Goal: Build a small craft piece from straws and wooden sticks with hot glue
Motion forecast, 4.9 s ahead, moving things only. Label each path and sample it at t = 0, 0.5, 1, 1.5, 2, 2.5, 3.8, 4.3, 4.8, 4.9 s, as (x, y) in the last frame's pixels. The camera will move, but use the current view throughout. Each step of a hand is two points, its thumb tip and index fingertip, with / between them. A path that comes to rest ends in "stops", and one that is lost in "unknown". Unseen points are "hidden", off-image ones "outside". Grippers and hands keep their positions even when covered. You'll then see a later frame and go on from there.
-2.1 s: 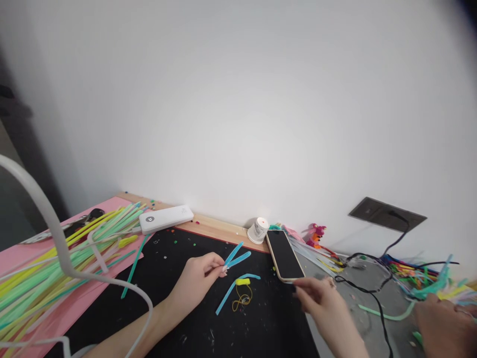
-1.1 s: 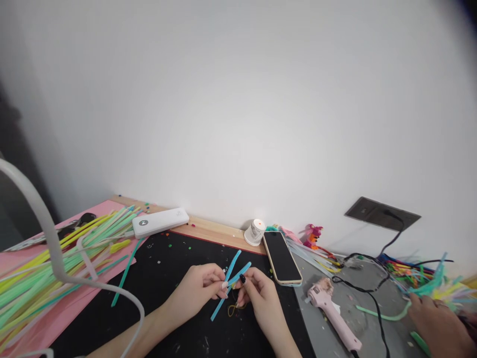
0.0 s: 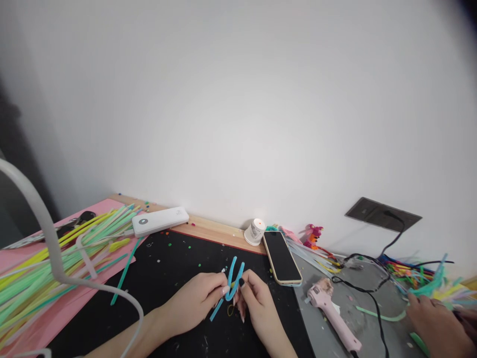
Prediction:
folded blue pipe cleaner: (235, 278) (234, 282) (233, 283) (233, 284) (232, 285) (232, 285) (232, 285) (231, 286) (226, 295) (226, 296)
left hand: (228, 285)/(220, 303) (229, 287)/(227, 306) (230, 290)/(228, 308) (231, 291)/(231, 310) (230, 293)/(230, 311) (228, 293)/(229, 311) (228, 293)/(222, 312) (228, 293)/(225, 313) (228, 282)/(221, 301) (228, 282)/(222, 301)
right hand: (241, 277)/(238, 294) (238, 279)/(238, 296) (237, 281)/(237, 296) (236, 281)/(237, 298) (235, 281)/(237, 299) (235, 281)/(237, 297) (236, 280)/(236, 298) (234, 282)/(235, 299) (231, 290)/(234, 306) (231, 291)/(233, 308)

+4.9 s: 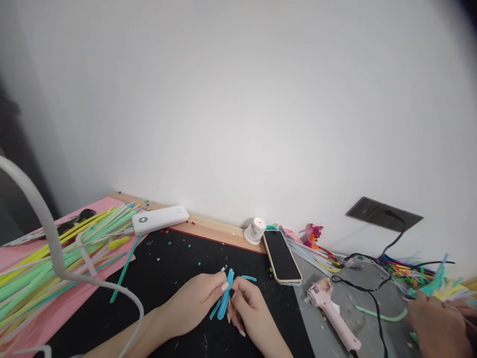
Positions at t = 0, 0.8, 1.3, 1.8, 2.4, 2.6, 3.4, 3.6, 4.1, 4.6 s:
folded blue pipe cleaner: (226, 294) (225, 299) (225, 302) (225, 303) (222, 305) (223, 305) (234, 283) stops
left hand: (228, 281)/(222, 300) (229, 286)/(225, 306) (231, 286)/(229, 309) (231, 287)/(229, 309) (230, 283)/(220, 302) (230, 282)/(221, 302) (231, 297)/(231, 293) (227, 285)/(227, 291) (228, 280)/(223, 299) (228, 280)/(220, 301)
right hand: (230, 290)/(233, 306) (232, 288)/(233, 311) (232, 289)/(233, 310) (232, 289)/(234, 309) (230, 290)/(233, 311) (230, 290)/(233, 311) (242, 279)/(242, 298) (243, 277)/(243, 299) (241, 282)/(239, 278) (239, 282)/(239, 285)

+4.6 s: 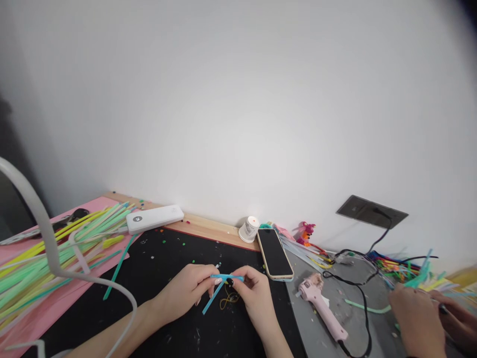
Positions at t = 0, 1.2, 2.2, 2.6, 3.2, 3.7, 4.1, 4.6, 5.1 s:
left hand: (219, 275)/(212, 296) (220, 277)/(221, 282) (216, 272)/(216, 282) (212, 269)/(211, 283) (217, 277)/(218, 286) (219, 274)/(220, 269) (222, 270)/(219, 277) (223, 269)/(223, 275) (220, 265)/(221, 267)

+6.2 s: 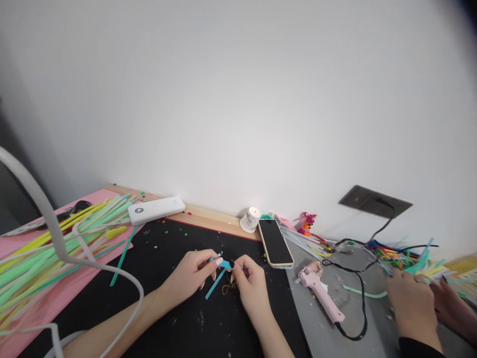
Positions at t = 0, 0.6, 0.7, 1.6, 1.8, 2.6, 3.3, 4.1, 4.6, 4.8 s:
left hand: (222, 259)/(216, 274) (219, 258)/(214, 276) (219, 258)/(214, 276) (218, 263)/(223, 270) (218, 264)/(224, 268) (217, 262)/(222, 271) (218, 263)/(222, 274) (224, 263)/(226, 271) (225, 265)/(225, 270) (225, 264)/(223, 268)
right hand: (233, 262)/(234, 275) (237, 259)/(237, 278) (238, 259)/(238, 278) (230, 267)/(224, 264) (231, 268)/(224, 264) (230, 267)/(224, 267) (229, 266)/(224, 270) (235, 265)/(227, 263) (231, 267)/(226, 271) (230, 266)/(224, 270)

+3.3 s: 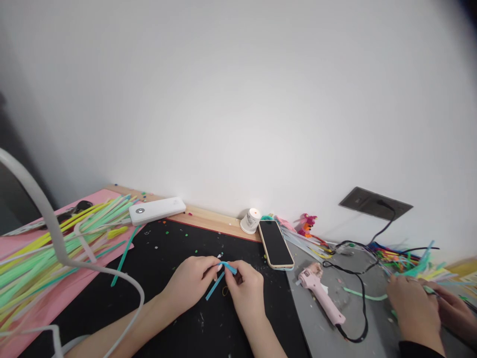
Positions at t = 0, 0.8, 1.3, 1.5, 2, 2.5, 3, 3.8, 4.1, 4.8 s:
folded blue pipe cleaner: (227, 266) (227, 266) (225, 268) (224, 267) (220, 262) (221, 262) (222, 259) (214, 249) (217, 250) (219, 251)
pink hot glue gun: (319, 289) (319, 289) (319, 289) (319, 289) (319, 289) (319, 289) (319, 289) (319, 289) (315, 285) (321, 259)
left hand: (218, 264)/(222, 275) (224, 264)/(227, 272) (226, 266)/(225, 271) (226, 265)/(223, 269) (222, 258)/(219, 262) (222, 258)/(222, 254) (222, 260)/(226, 252) (213, 246)/(215, 241) (215, 250)/(218, 245) (217, 254)/(214, 254)
right hand: (229, 268)/(224, 271) (236, 266)/(227, 264) (232, 268)/(227, 272) (231, 268)/(224, 271) (228, 277)/(217, 256) (230, 278)/(217, 253) (230, 272)/(227, 246) (299, 262)/(294, 257) (322, 293)/(327, 281) (308, 265)/(305, 269)

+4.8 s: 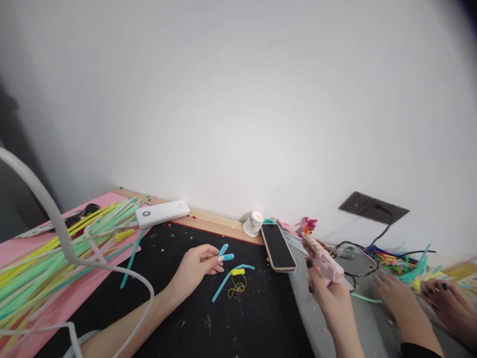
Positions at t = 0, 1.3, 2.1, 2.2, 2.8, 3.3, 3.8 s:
pink hot glue gun: (323, 262) (257, 269) (256, 270) (256, 270) (255, 270) (254, 272) (252, 273)
right hand: (311, 267)/(309, 271) (251, 280)/(250, 285) (251, 280)/(250, 287) (251, 280)/(248, 284) (251, 279)/(243, 269) (250, 281)/(240, 263) (248, 281)/(238, 263)

